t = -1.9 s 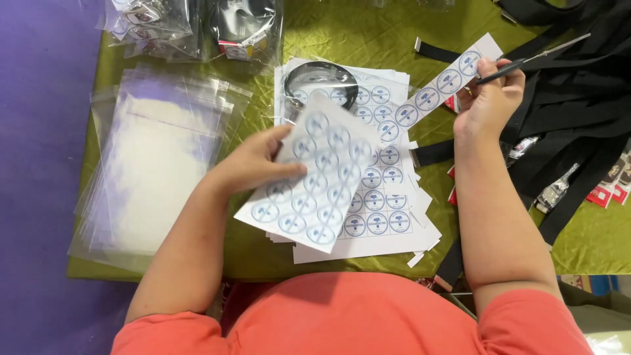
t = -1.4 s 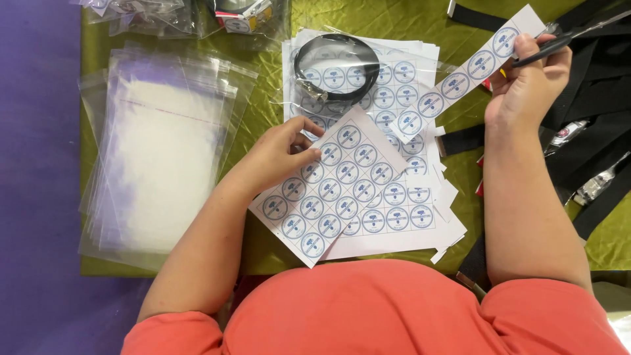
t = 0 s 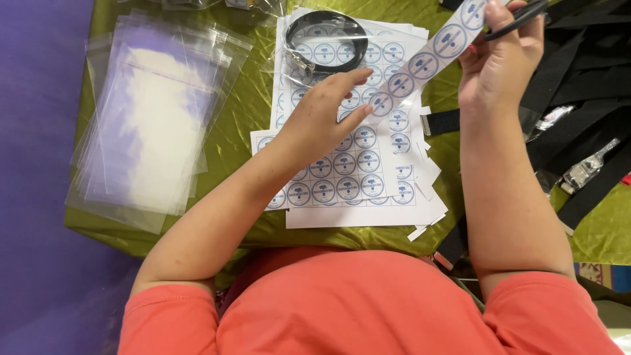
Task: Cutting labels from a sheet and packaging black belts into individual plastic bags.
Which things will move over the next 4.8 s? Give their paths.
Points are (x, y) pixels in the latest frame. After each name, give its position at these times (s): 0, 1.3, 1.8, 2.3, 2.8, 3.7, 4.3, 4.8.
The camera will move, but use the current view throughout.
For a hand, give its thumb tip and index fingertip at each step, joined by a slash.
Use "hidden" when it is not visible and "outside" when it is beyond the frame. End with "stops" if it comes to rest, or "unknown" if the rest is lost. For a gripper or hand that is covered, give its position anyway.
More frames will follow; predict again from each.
black-handled scissors: (518, 20) outside outside outside (462, 27) (363, 122) stops
strip of round blue labels: (432, 57) (384, 61) (375, 53) (352, 21) (339, 66) (316, 79) stops
left hand: (368, 108)/(370, 71) (381, 68)/(378, 66) (355, 72)/(357, 73) (385, 117)/(382, 121) (355, 78)/(357, 81) (341, 87)/(344, 90) (342, 80)/(352, 92) (343, 80)/(349, 98)
right hand: (487, 8)/(505, 13) (424, 25)/(441, 10) (455, 10)/outside (425, 22)/(449, 11) (411, 63)/(427, 47) (353, 133)/(339, 130) (355, 132)/(345, 132) (349, 135)/(342, 133)

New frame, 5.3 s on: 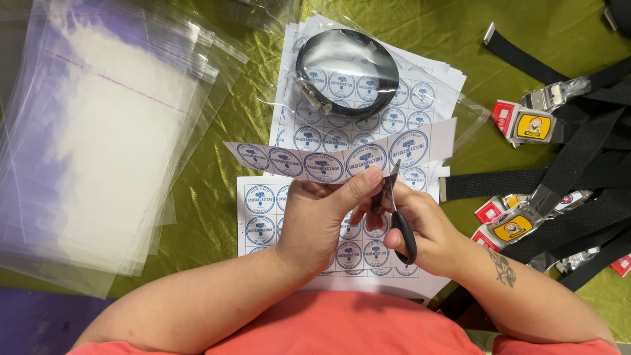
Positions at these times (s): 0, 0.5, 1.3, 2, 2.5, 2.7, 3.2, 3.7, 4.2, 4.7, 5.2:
black-handled scissors: (395, 211) (390, 205) (388, 197) (389, 197) (391, 194) (389, 194) (527, 164) (517, 139) (507, 153) (380, 211) (381, 213)
strip of round blue labels: (341, 162) (340, 160) (340, 160) (342, 163) (342, 164) (341, 161) (332, 157) (355, 211) (415, 217) hidden hidden
single round blue label: hidden hidden hidden hidden hidden hidden hidden (400, 145) (394, 167) (331, 137) (349, 157)
left hand: (381, 173)/(382, 190) (370, 173)/(372, 172) (371, 176)/(366, 157) (378, 179)/(375, 184) (379, 178)/(374, 181) (375, 176)/(370, 178) (369, 164)/(371, 166) (383, 206)/(411, 237) (412, 194)/(396, 173) (348, 143)/(344, 144) (362, 165)/(350, 174)
right hand: (387, 242)/(364, 213) (374, 231)/(367, 217) (369, 224)/(373, 223) (370, 220)/(372, 222) (372, 215)/(372, 219) (371, 214)/(373, 223) (447, 170)/(467, 157) (442, 150)/(465, 142) (432, 164)/(454, 151) (375, 241)/(352, 214) (376, 243)/(350, 216)

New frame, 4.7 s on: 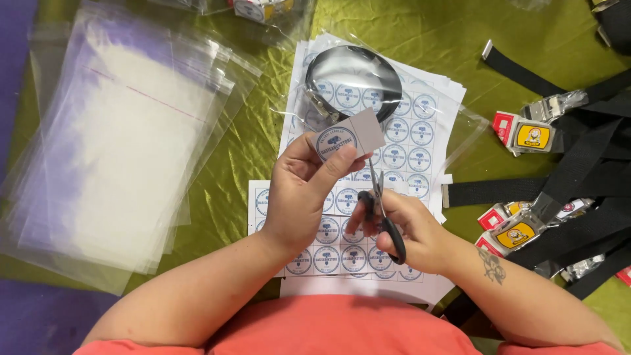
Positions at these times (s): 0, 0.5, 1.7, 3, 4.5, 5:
black-handled scissors: (383, 214) (385, 217) (384, 213) (382, 205) (377, 205) (370, 206)
single round blue label: (336, 143) (353, 162) (354, 166) (354, 166) (347, 176) (320, 144)
left hand: (352, 148)/(348, 150) (365, 170)/(354, 178) (368, 177)/(347, 186) (365, 175)/(341, 189) (358, 171)/(347, 171) (329, 136)/(318, 137)
right hand: (378, 242)/(356, 218) (379, 243)/(354, 220) (379, 233)/(359, 217) (371, 228)/(364, 229) (365, 225)/(365, 229) (379, 222)/(386, 197)

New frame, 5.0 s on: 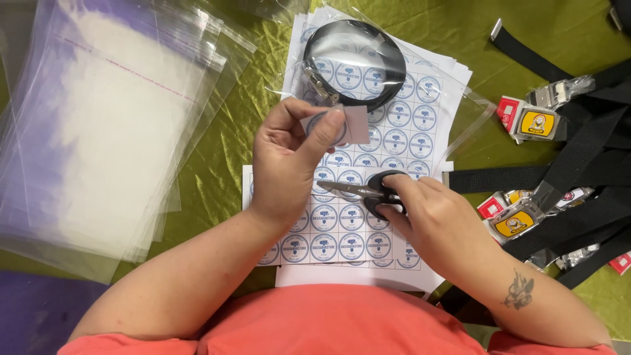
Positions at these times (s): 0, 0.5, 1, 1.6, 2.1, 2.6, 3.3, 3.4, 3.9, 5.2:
single round blue label: (325, 126) (365, 165) (358, 133) (393, 166) (478, 149) (433, 117) (367, 108) (360, 122) (353, 120) (335, 87)
coiled black belt in clear bag: (354, 65) (354, 65) (354, 65) (354, 65) (354, 65) (360, 69) (356, 71) (358, 73) (362, 80) (366, 94)
small blank paper scrap: (356, 124) (423, 162) (466, 218) (459, 219) (454, 219) stops
left hand: (335, 118)/(323, 119) (383, 164)/(372, 162) (361, 139)/(370, 132) (392, 184)/(396, 157) (304, 74)/(308, 44) (301, 83)/(316, 52) (311, 99)/(315, 62) (317, 101)/(319, 64) (322, 101)/(317, 56) (340, 120)/(330, 66)
right hand: (382, 210)/(390, 185) (431, 171)/(428, 168) (463, 221)/(499, 243) (404, 175)/(406, 165) (495, 155)/(486, 166) (446, 130)/(429, 126) (383, 119)/(374, 110) (379, 133)/(371, 126) (379, 128)/(367, 116) (367, 118)/(342, 102)

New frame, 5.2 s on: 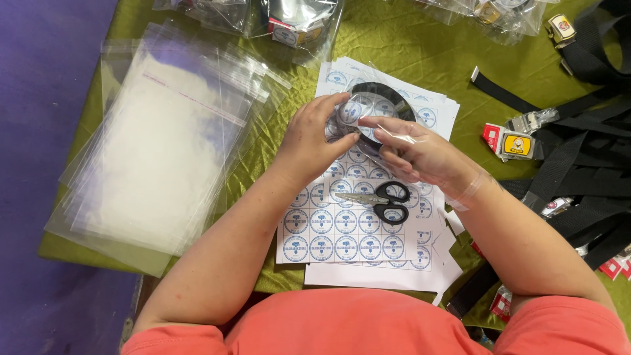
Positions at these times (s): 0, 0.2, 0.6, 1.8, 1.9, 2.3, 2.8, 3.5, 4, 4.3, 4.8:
single round blue label: (352, 112) (348, 108) (354, 104) (348, 103) (348, 103) (346, 104) (352, 124) (361, 151) (376, 153) (378, 156) (382, 158)
coiled black belt in clear bag: (376, 118) (376, 119) (376, 119) (377, 119) (376, 119) (377, 116) (376, 110) (381, 114) (386, 116) (391, 116) (391, 114)
left hand: (357, 137)/(348, 96) (357, 139)/(348, 94) (359, 137)/(347, 96) (359, 138)/(344, 89) (359, 138)/(344, 91) (358, 139)/(346, 93) (362, 136)/(342, 97) (346, 128)/(342, 94) (351, 118)/(339, 97) (383, 98)/(371, 71) (392, 59)/(385, 60)
right hand: (380, 133)/(358, 122) (380, 137)/(356, 117) (384, 132)/(366, 110) (380, 136)/(361, 109) (378, 140)/(359, 109) (377, 151)/(351, 111) (435, 133)/(413, 124) (419, 148)/(412, 165) (427, 114)/(426, 117) (435, 114)/(436, 120) (447, 113)/(450, 116)

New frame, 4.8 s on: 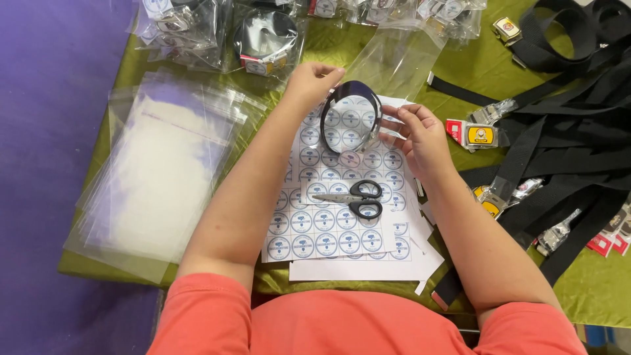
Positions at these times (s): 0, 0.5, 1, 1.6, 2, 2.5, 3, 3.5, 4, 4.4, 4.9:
single round blue label: (350, 158) (356, 164) (357, 160) (356, 160) (355, 160) (354, 161) (352, 161) (366, 165) (357, 145) (340, 145) (307, 72)
coiled black belt in clear bag: (351, 118) (351, 125) (349, 126) (347, 127) (346, 127) (347, 127) (344, 127) (360, 122) (367, 109) (362, 115) (337, 49)
left hand: (344, 72)/(341, 74) (333, 80)/(329, 84) (318, 72)/(320, 80) (314, 75)/(302, 69) (315, 84)/(319, 71) (311, 90)/(318, 78) (310, 87)/(315, 94) (339, 108)/(345, 108) (323, 88)/(340, 91) (334, 97)/(336, 90) (275, 86)/(293, 87)
right hand: (399, 110)/(402, 113) (407, 100)/(404, 100) (416, 94)/(416, 96) (416, 98)/(422, 98) (410, 106)/(413, 89) (411, 105)/(411, 95) (411, 105)/(410, 106) (421, 97)/(420, 97) (408, 107)/(406, 98) (390, 123)/(382, 118) (364, 57)/(359, 62)

